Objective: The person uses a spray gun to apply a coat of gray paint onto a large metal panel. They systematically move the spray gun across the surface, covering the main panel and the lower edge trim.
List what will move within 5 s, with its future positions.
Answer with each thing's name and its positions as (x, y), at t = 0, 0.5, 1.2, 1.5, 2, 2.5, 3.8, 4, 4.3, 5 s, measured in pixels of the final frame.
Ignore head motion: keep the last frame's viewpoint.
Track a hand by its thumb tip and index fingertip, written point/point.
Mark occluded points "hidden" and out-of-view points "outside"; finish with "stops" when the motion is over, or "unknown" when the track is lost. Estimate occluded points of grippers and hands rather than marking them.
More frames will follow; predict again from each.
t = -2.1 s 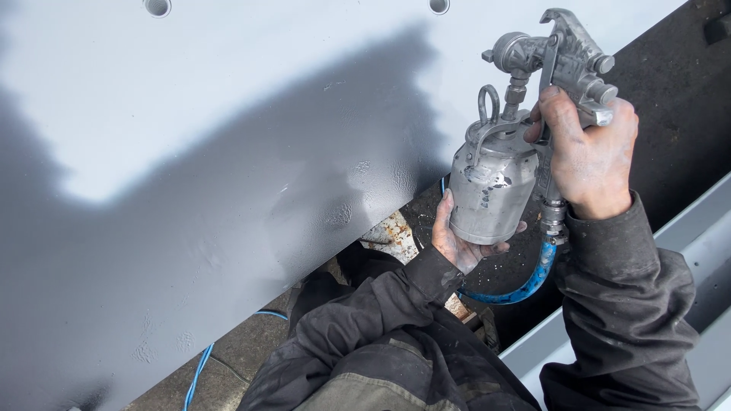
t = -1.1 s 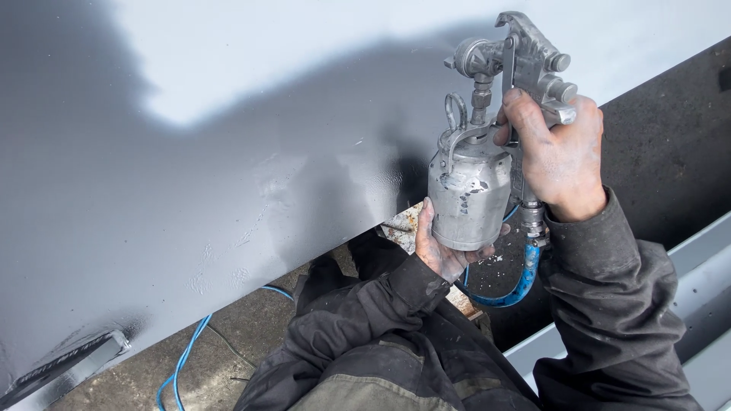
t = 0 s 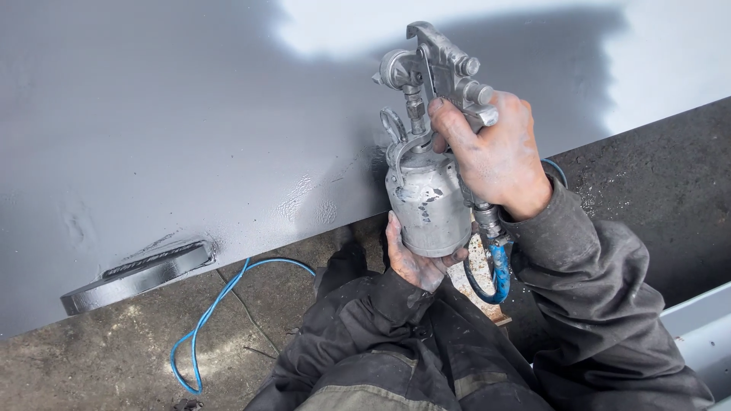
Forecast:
metal paint spray gun with cup: (436, 154) (413, 165) (488, 173) (514, 183) (558, 193) (597, 201) (571, 197) (553, 191) (519, 185) (421, 181)
left hand: (390, 215)/(438, 195) (376, 229)/(419, 207) (425, 217)/(470, 216) (445, 220)/(490, 225) (473, 222)/(514, 233) (502, 221)/(541, 236) (491, 227)/(530, 234) (479, 223)/(523, 229) (454, 224)/(497, 224) (381, 230)/(419, 218)
right hand: (440, 110)/(436, 130) (417, 120)/(415, 139) (515, 118)/(503, 166) (551, 129)/(533, 174) (605, 146)/(579, 189) (648, 160)/(619, 194) (614, 157)/(594, 190) (589, 150)/(572, 183) (548, 142)/(531, 175) (417, 134)/(418, 175)

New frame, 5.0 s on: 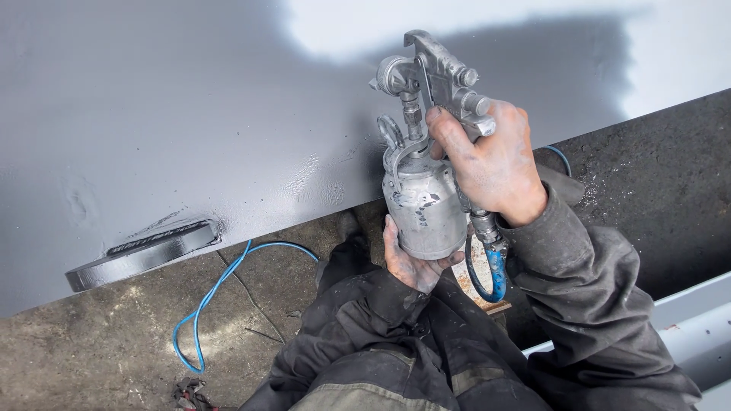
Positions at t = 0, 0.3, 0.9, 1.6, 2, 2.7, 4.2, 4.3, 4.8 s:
metal paint spray gun with cup: (432, 160) (399, 171) (456, 169) (510, 184) (550, 186) (589, 201) (455, 181) (445, 182) (377, 184)
left hand: (387, 211)/(427, 198) (367, 225)/(408, 211) (401, 216)/(444, 211) (438, 218)/(481, 221) (468, 215)/(508, 221) (488, 221)/(533, 227) (406, 221)/(447, 221) (398, 221)/(439, 220) (351, 233)/(387, 224)
right hand: (433, 106)/(433, 152) (394, 121)/(403, 169) (470, 120)/(466, 167) (548, 139)/(527, 179) (599, 150)/(573, 180) (642, 180)/(625, 182) (472, 146)/(465, 180) (457, 146)/(452, 179) (375, 151)/(380, 186)

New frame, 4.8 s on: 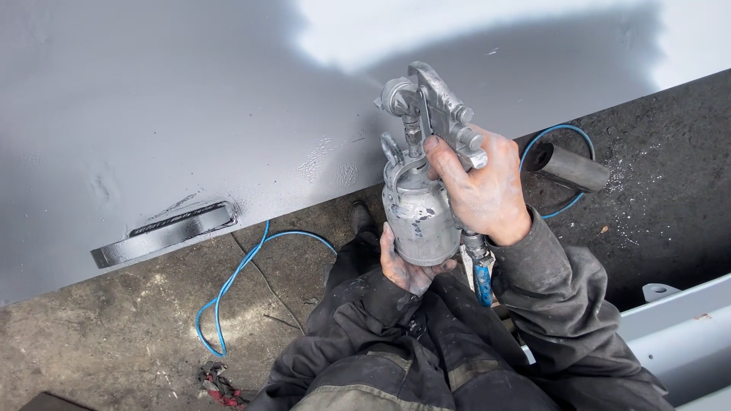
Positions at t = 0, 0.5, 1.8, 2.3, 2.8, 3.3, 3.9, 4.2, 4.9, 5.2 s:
metal paint spray gun with cup: (420, 171) (406, 180) (552, 201) (595, 210) (588, 210) (552, 196) (488, 186) (449, 187) (388, 206) (406, 203)
left hand: (385, 219)/(421, 211) (371, 231)/(407, 224) (468, 221)/(504, 232) (498, 220)/(533, 235) (494, 223)/(528, 238) (472, 219)/(509, 228) (427, 217)/(468, 219) (403, 228)/(439, 223) (360, 252)/(392, 244) (368, 249)/(403, 243)
right hand: (433, 137)/(434, 175) (414, 149)/(418, 182) (608, 176)/(581, 202) (662, 189)/(627, 210) (649, 189)/(618, 212) (600, 171)/(577, 195) (515, 160)/(504, 187) (468, 163)/(464, 196) (392, 180)/(400, 211) (419, 177)/(421, 210)

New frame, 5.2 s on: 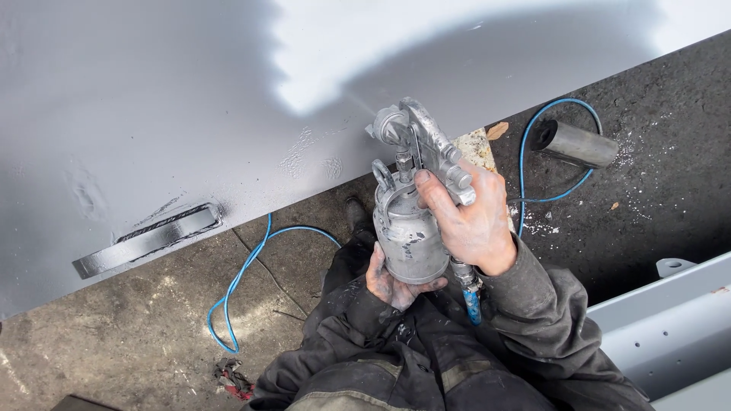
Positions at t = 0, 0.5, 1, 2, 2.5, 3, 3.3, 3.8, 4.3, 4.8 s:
metal paint spray gun with cup: (411, 194) (464, 195) (522, 203) (641, 219) (617, 196) (628, 206) (633, 254) (656, 219) (717, 146) (724, 178)
left hand: (375, 240)/(411, 233) (406, 234)/(442, 234) (446, 230)/(479, 236) (521, 230)/(556, 225) (497, 225)/(533, 207) (501, 227)/(524, 206) (517, 239)/(541, 225) (544, 203)/(574, 218) (576, 164)/(642, 189) (587, 190)/(652, 214)
right hand: (421, 170)/(425, 205) (504, 174)/(493, 210) (577, 197)/(558, 216) (678, 299)/(711, 236) outside/(691, 226) (716, 285)/(696, 222) outside/(695, 247) outside/(728, 196) outside outside

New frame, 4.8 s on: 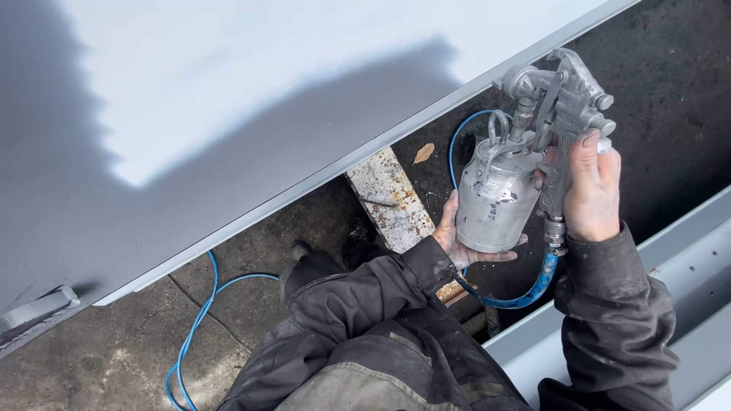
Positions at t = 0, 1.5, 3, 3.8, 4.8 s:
metal paint spray gun with cup: (527, 154) (416, 178) (384, 230) (505, 210) (460, 212)
left hand: (453, 187)/(507, 194) (382, 212)/(424, 208) (348, 258)/(388, 254) (434, 229)/(481, 235) (404, 239)/(440, 241)
right hand: (586, 133)/(549, 131) (417, 139)/(424, 171) (385, 210)/(389, 228) (538, 210)/(531, 203) (480, 199)/(472, 214)

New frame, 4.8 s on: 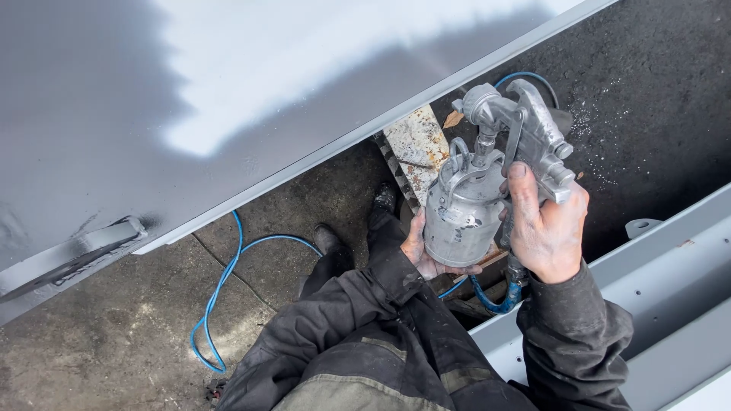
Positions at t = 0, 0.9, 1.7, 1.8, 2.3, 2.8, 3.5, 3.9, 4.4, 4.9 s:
metal paint spray gun with cup: (491, 177) (295, 233) (388, 260) (404, 263) (487, 226) (563, 146) (499, 163) (391, 198) (331, 222) (433, 196)
left hand: (423, 200)/(462, 207) (304, 265)/(327, 235) (322, 272)/(323, 211) (337, 269)/(339, 208) (410, 229)/(452, 222) (477, 168)/(529, 188) (428, 196)/(485, 203) (361, 227)/(404, 218) (320, 256)/(374, 230) (391, 229)/(413, 228)
right hand: (521, 162)/(508, 179) (258, 240)/(265, 237) (439, 314)/(424, 265) (457, 322)/(432, 275) (532, 283)/(500, 215) (631, 119)/(595, 101) (519, 147)/(510, 155) (382, 190)/(385, 212) (312, 236)/(302, 207) (455, 192)/(442, 210)

